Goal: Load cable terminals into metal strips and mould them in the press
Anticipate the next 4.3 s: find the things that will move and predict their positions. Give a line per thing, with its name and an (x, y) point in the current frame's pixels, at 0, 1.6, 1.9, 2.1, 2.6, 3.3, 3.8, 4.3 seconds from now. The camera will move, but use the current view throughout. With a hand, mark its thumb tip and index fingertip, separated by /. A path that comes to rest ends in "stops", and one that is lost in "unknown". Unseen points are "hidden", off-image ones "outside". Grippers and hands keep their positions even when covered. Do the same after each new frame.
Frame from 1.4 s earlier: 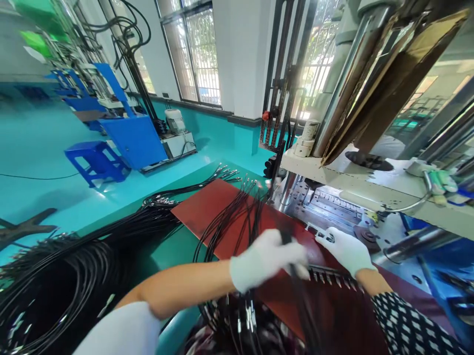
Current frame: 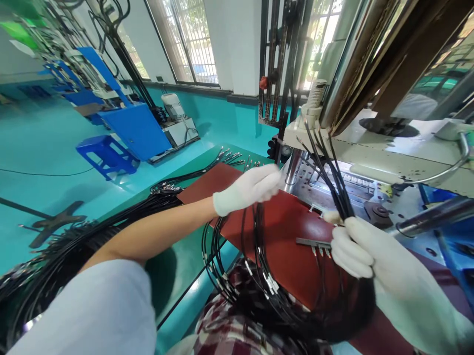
black cable bundle: (359, 286) (209, 220) outside hidden hidden hidden hidden hidden
flat metal strip: (317, 211) hidden hidden hidden (329, 216) (330, 212) (331, 216) (328, 217)
left hand: (280, 181)/(279, 193) (225, 182)/(216, 199) outside unknown
right hand: (334, 225)/(326, 235) (226, 241)/(228, 239) unknown

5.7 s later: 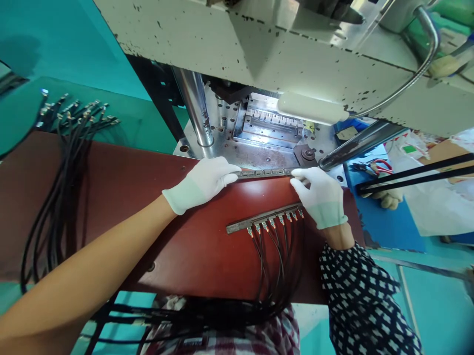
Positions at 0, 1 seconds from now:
right hand: (297, 178)/(294, 173) (331, 184)/(320, 179)

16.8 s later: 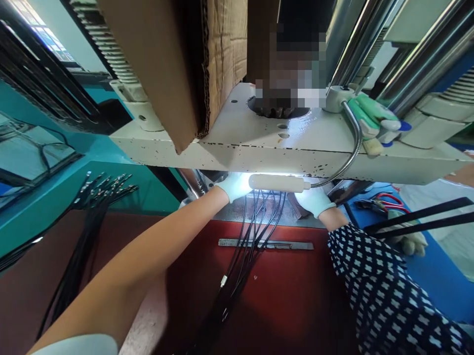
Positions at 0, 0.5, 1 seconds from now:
black cable bundle with white labels: (224, 306) (218, 315) (211, 325)

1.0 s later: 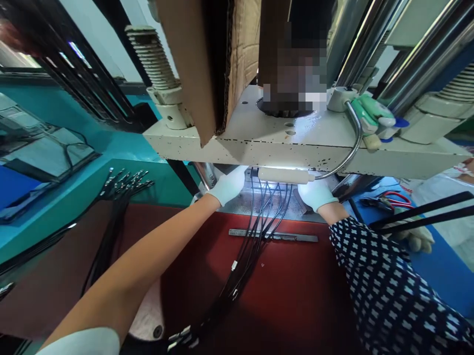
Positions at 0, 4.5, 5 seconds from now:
black cable bundle with white labels: (221, 308) (200, 311) hidden
left hand: (241, 174)/(246, 172) (111, 260)/(95, 249) unknown

